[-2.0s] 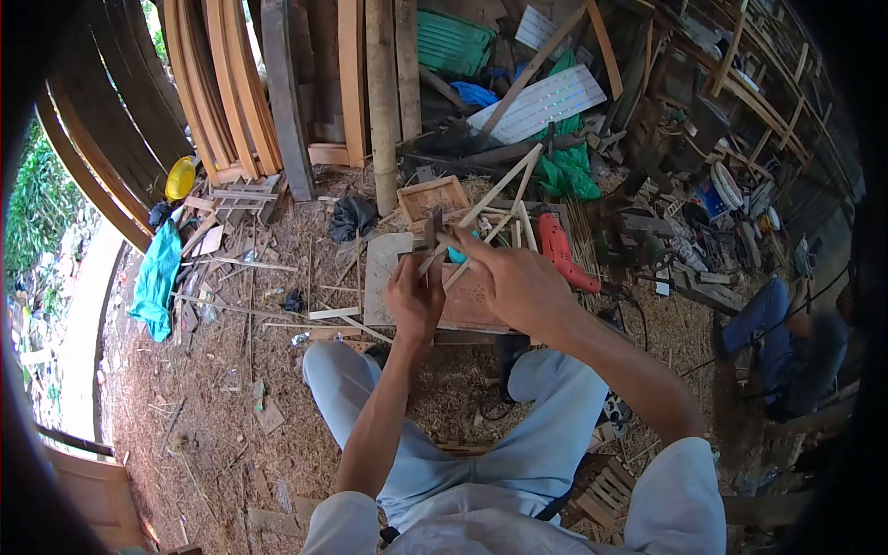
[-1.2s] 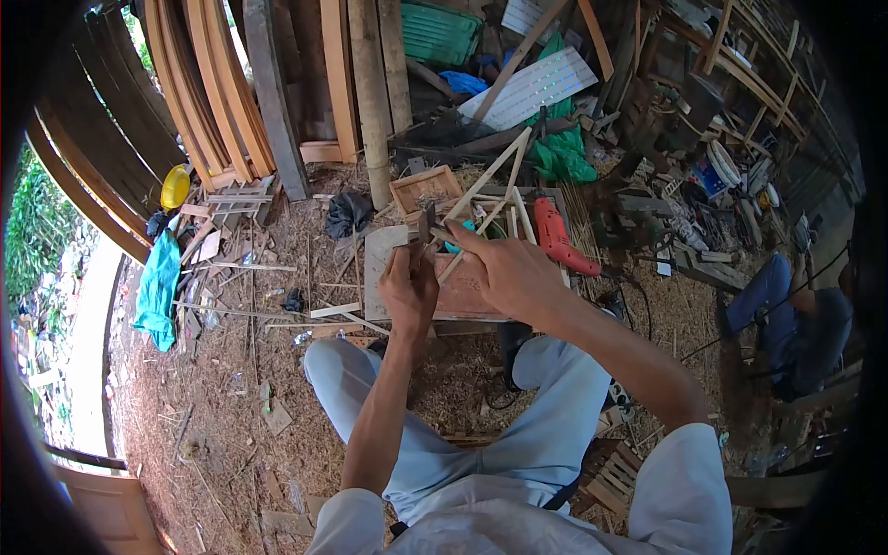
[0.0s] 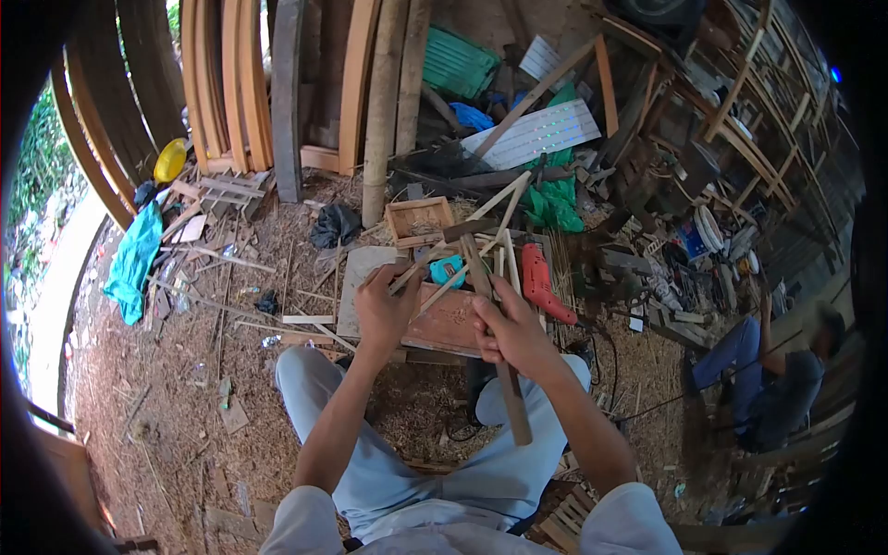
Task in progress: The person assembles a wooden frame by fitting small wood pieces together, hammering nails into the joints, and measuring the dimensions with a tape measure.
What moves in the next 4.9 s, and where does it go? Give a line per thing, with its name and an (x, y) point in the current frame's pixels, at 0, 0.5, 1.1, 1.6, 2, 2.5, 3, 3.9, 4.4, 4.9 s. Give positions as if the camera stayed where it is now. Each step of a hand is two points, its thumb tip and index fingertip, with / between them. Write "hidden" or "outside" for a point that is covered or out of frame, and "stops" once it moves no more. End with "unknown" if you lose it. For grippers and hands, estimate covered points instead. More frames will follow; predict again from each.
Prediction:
hammer with wooden handle: (483, 284) (470, 281) (469, 293) (474, 280) (476, 270) (465, 279) (460, 287) (463, 280) (458, 286) (453, 288)
right hand: (476, 297)/(472, 276) (470, 299)/(465, 281) (477, 306)/(474, 283) (482, 306)/(482, 265) (477, 311)/(476, 263) (478, 306)/(476, 260) (480, 309)/(474, 265) stops

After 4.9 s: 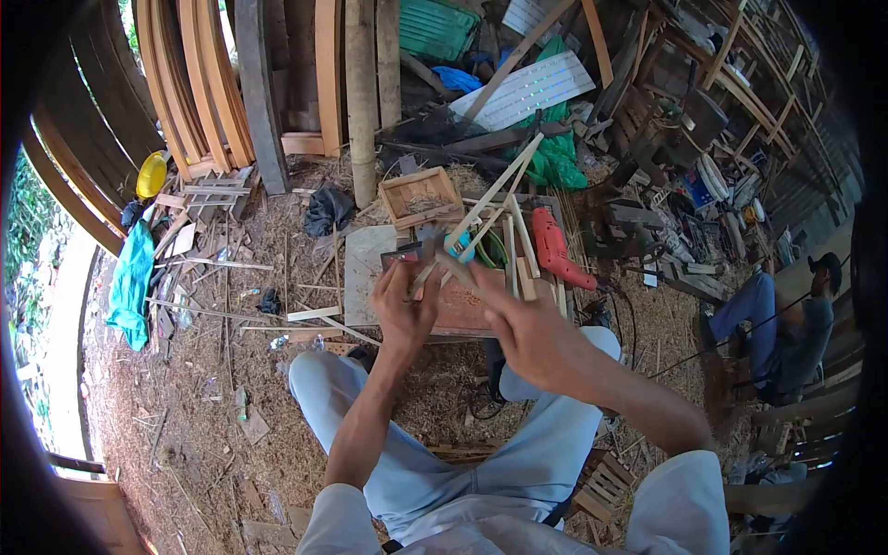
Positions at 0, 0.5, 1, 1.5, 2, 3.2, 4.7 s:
hammer with wooden handle: (469, 280) (499, 249) (468, 281) (481, 266) (482, 264) (465, 278) (509, 241)
right hand: (499, 307)/(491, 251) (512, 297)/(505, 238) (497, 317)/(487, 259) (500, 308)/(496, 239) (496, 310)/(490, 247) (491, 311)/(479, 255) (513, 287)/(525, 214)

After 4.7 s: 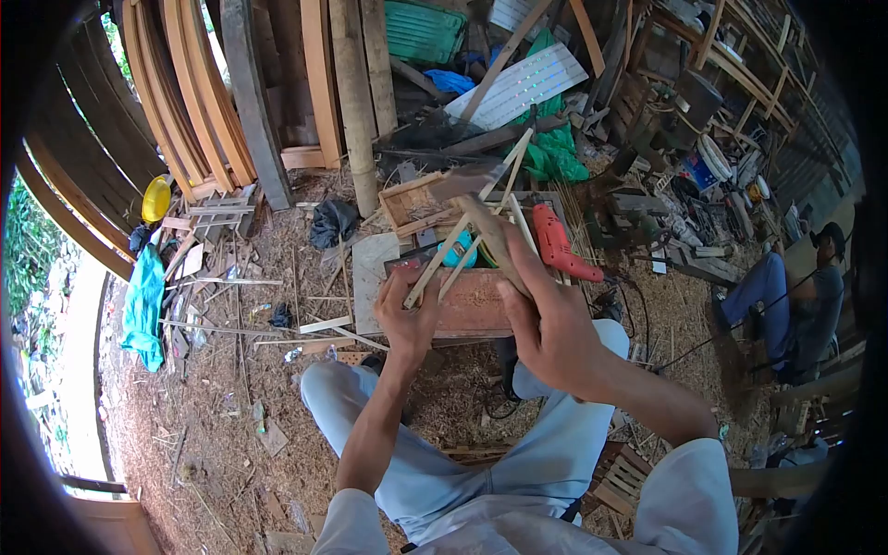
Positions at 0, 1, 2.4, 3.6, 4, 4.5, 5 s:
hammer with wooden handle: (497, 243) (529, 254) (545, 255) (519, 256) (523, 272) (526, 257) (519, 258)
light wooden slat frame: (476, 216) (465, 211) (489, 190) (402, 213) (379, 222) (394, 235) (350, 280)
left hand: (433, 276)/(422, 272) (412, 243)/(416, 231) (368, 259)/(367, 252) (335, 240)/(342, 225) (326, 248)/(328, 234) (349, 234)/(353, 215) (343, 245)/(342, 234)
right hand: (505, 289)/(511, 215) (520, 255)/(528, 251) (519, 262)/(527, 239) (502, 260)/(498, 248) (495, 291)/(490, 281) (506, 261)/(500, 256) (500, 255)/(485, 268)

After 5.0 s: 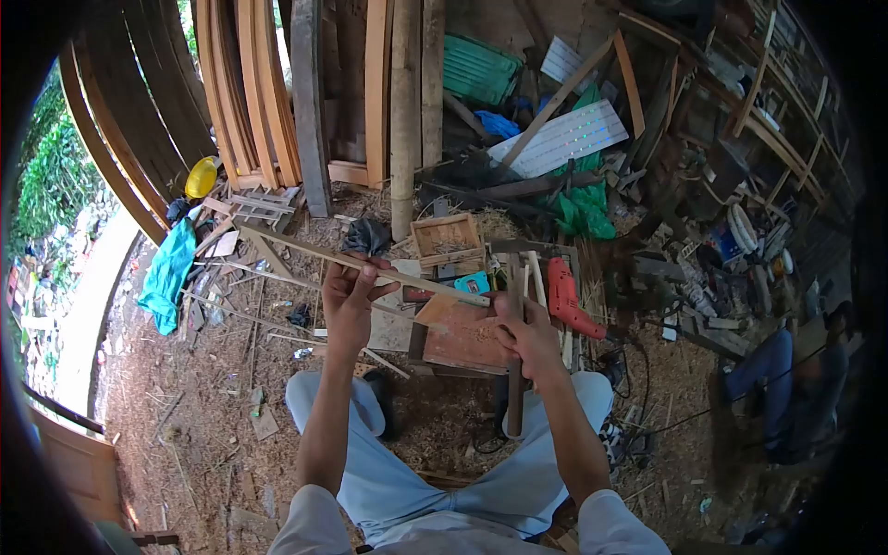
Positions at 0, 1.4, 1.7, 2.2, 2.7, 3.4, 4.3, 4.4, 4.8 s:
hammer with wooden handle: (516, 302) (491, 271) (488, 279) (460, 243) (458, 242) (482, 210) (518, 264) (517, 268) (513, 269)
light wooden slat frame: (368, 294) (372, 295) (375, 295) (348, 285) (332, 275) (354, 277) (402, 312) (405, 314) (411, 309)
left hand: (368, 264)/(369, 254) (344, 235)/(351, 230) (341, 239)/(342, 231) (339, 244)/(337, 234) (292, 243)/(298, 233) (378, 258)/(379, 239) (477, 279)/(480, 270) (478, 279)/(481, 268) (484, 276)/(485, 261)
right hand: (499, 297)/(486, 307) (467, 269)/(470, 265) (466, 279)/(468, 281) (459, 244)/(462, 243) (459, 241)/(462, 236) (475, 211)/(481, 213) (498, 269)/(505, 267) (494, 271)/(505, 271) (490, 271)/(500, 265)

